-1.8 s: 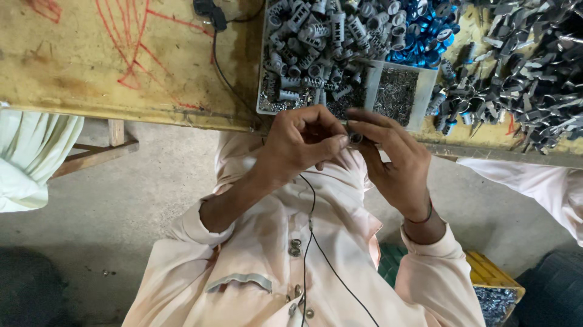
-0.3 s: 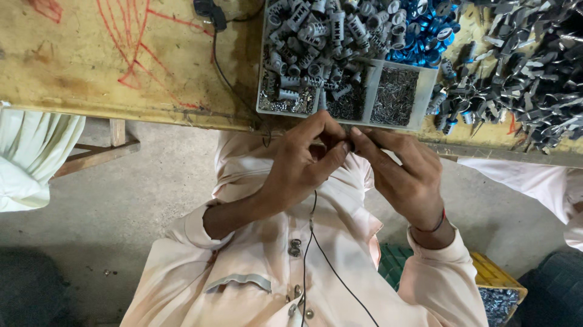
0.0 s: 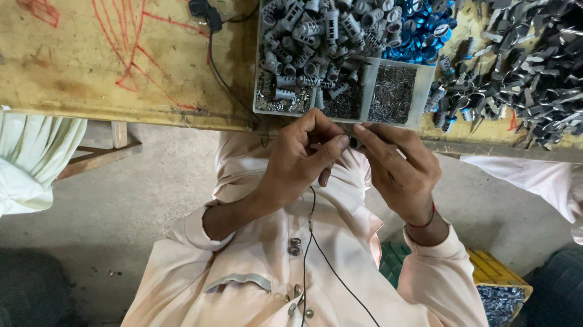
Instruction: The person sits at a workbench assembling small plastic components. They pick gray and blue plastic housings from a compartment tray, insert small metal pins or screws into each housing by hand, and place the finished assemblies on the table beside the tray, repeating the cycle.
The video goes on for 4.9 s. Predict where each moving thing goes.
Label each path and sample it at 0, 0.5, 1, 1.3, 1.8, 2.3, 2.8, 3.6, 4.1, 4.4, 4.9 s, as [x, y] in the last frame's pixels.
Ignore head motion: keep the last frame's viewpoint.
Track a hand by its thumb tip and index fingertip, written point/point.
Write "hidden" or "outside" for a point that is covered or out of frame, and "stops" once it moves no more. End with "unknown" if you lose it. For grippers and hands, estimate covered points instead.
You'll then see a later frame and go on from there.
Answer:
gray lock cylinder housing: [353, 142] [360, 160] [356, 153] [353, 144] [352, 149] [348, 139] [349, 141] [345, 145] [351, 139] [352, 131] [355, 130]
left hand: [343, 142]/[336, 142] [348, 164]/[337, 161] [347, 156]/[336, 154] [351, 158]/[345, 147] [340, 152]/[343, 140] [338, 137]/[332, 140] [338, 141]/[330, 143] [339, 148]/[334, 137] [346, 145]/[349, 133] [350, 137]/[351, 128] [351, 139]/[350, 130]
right hand: [361, 142]/[359, 130] [364, 157]/[364, 146] [365, 154]/[360, 144] [368, 153]/[362, 138] [357, 158]/[366, 145] [353, 140]/[361, 132] [355, 136]/[363, 132] [353, 139]/[359, 136] [374, 134]/[382, 121] [419, 93]/[422, 90] [415, 50]/[416, 43]

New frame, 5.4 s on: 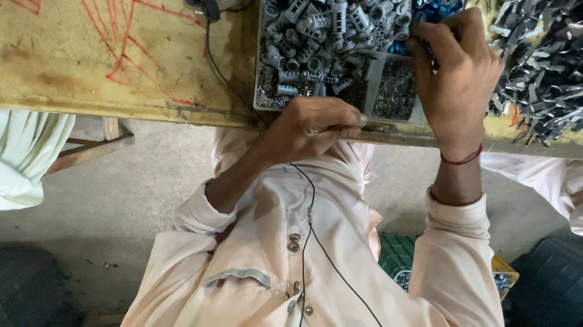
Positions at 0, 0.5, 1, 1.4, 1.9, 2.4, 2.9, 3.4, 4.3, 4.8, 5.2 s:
gray lock cylinder housing: [359, 128] [359, 128] [358, 138] [359, 130] [355, 136] [364, 153] [348, 123] [409, 161] [404, 158] hidden hidden
blue metal cap: hidden hidden [398, 121] [369, 132] [362, 134] [371, 151] [357, 124] [418, 160] hidden hidden hidden
bunch of keys with lock cylinders: [473, 84] [473, 84] [473, 84] [473, 84] [473, 84] [473, 84] [466, 89] [470, 168] [426, 153] [476, 88] [487, 81]
left hand: [355, 134]/[356, 124] [356, 134]/[356, 127] [352, 145]/[355, 134] [344, 149]/[353, 139] [346, 152]/[351, 144] [362, 154]/[372, 137] [351, 134]/[360, 116] [404, 168]/[424, 148] [399, 185]/[406, 164] [331, 124]/[332, 108] [290, 105]/[294, 101]
right hand: [420, 46]/[420, 39] [424, 44]/[424, 36] [392, 126]/[406, 104] [376, 138]/[381, 120] [367, 136]/[372, 123] [383, 150]/[389, 128] [473, 80]/[485, 76] [496, 169]/[511, 156] [418, 171]/[404, 146] [520, 91]/[561, 51] [358, 95]/[367, 87]

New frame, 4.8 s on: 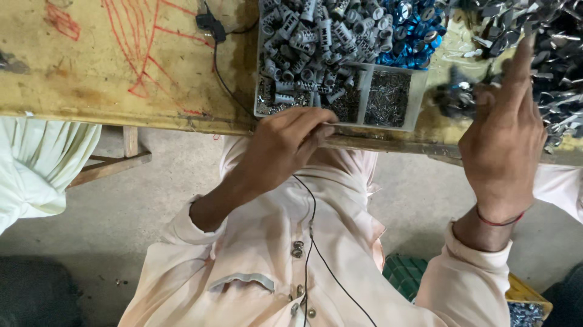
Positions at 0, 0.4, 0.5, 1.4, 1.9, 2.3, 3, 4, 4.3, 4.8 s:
tiny metal plate with spring: hidden hidden hidden hidden hidden [356, 114] [354, 118] [354, 123] [353, 124] [358, 128]
left hand: [329, 132]/[329, 118] [292, 117]/[296, 113] [294, 116]/[297, 114] [300, 118]/[302, 107] [330, 128]/[334, 116] [344, 117]/[350, 104] [341, 118]/[350, 111] [350, 126]/[351, 116] [349, 126]/[348, 118] [349, 127]/[355, 123]
right hand: [508, 98]/[540, 58] [356, 107]/[364, 99] [358, 111]/[364, 102] [358, 104]/[365, 97] [373, 108]/[373, 107] [369, 116]/[365, 119] [363, 118]/[359, 115] [394, 114]/[401, 109] [403, 103]/[408, 99] [365, 135]/[370, 132]

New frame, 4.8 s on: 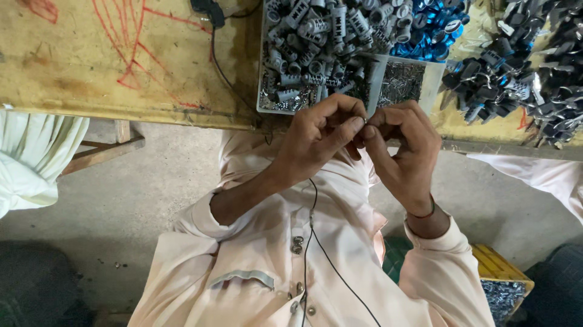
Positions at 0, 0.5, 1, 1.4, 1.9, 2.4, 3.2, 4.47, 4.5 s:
gray lock cylinder housing: hidden hidden hidden hidden [363, 119] [352, 124] [354, 130] [345, 144] [343, 145]
tiny metal plate with spring: [364, 122] [357, 131] [352, 147] [353, 144] [354, 121] hidden hidden hidden hidden
left hand: [356, 122]/[362, 116] [353, 134]/[355, 127] [347, 149]/[353, 146] [346, 146]/[352, 143] [351, 124]/[349, 124] [349, 131]/[344, 122] [351, 135]/[353, 125] [339, 156]/[344, 147] [339, 157]/[345, 146]
right hand: [372, 128]/[377, 125] [365, 134]/[372, 129] [370, 124]/[378, 109] [361, 104]/[371, 92] [374, 118]/[365, 105] [369, 132]/[362, 117] [462, 35]/[470, 28] [361, 147]/[361, 129] [358, 149]/[361, 128]

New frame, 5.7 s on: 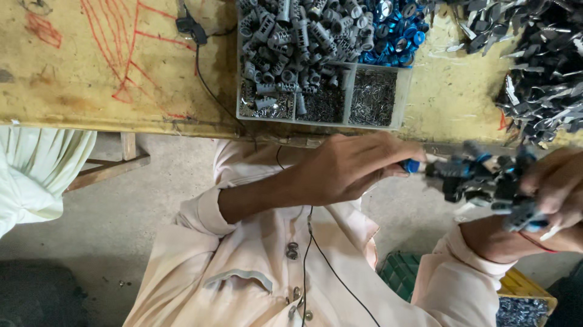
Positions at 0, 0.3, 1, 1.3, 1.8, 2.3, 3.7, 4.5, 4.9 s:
bunch of keys with lock cylinders: [483, 182] [433, 161] [387, 162] [490, 134] [430, 73] stops
left hand: [401, 176]/[418, 156] [389, 185]/[412, 167] [392, 188]/[404, 151] [363, 153]/[366, 116] [287, 121]/[294, 112] [296, 114]/[303, 105] [291, 117]/[296, 106] [307, 128]/[314, 113] [339, 131]/[341, 116]
right hand: [512, 211]/[518, 194] [435, 182]/[444, 161] [419, 176]/[412, 138] [565, 126]/[539, 120] [353, 102]/[362, 98] [345, 111]/[354, 101] [347, 109]/[350, 103] [348, 114]/[350, 112] [355, 126]/[347, 126]

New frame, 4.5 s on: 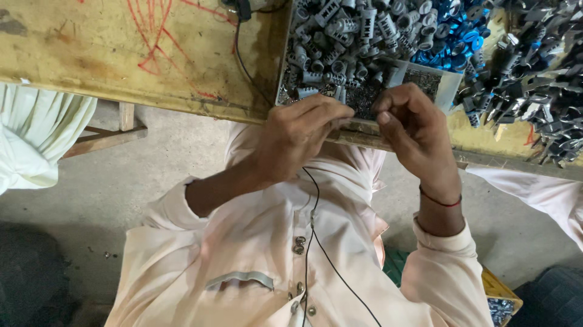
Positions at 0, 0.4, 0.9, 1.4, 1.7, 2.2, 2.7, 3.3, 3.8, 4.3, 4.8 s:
tiny metal plate with spring: hidden [382, 125] [382, 132] [376, 134] [373, 125] [376, 129] [384, 126] [384, 131] [375, 149] [378, 175] [378, 171]
left hand: [336, 122]/[349, 107] [372, 129]/[379, 114] [371, 132]/[379, 123] [368, 138]/[369, 128] [367, 129]/[370, 120] [370, 132]/[370, 123] [378, 130]/[379, 122] [373, 134]/[379, 125] [368, 149]/[372, 145] [371, 173]/[375, 172] [372, 172]/[375, 169]
right hand: [381, 113]/[382, 110] [389, 126]/[379, 125] [389, 132]/[378, 134] [382, 133]/[388, 121] [418, 110]/[429, 107] [430, 102]/[433, 100] [407, 123]/[415, 123] [390, 137]/[392, 134] [377, 152]/[386, 141] [399, 108]/[402, 104] [369, 79]/[377, 76]

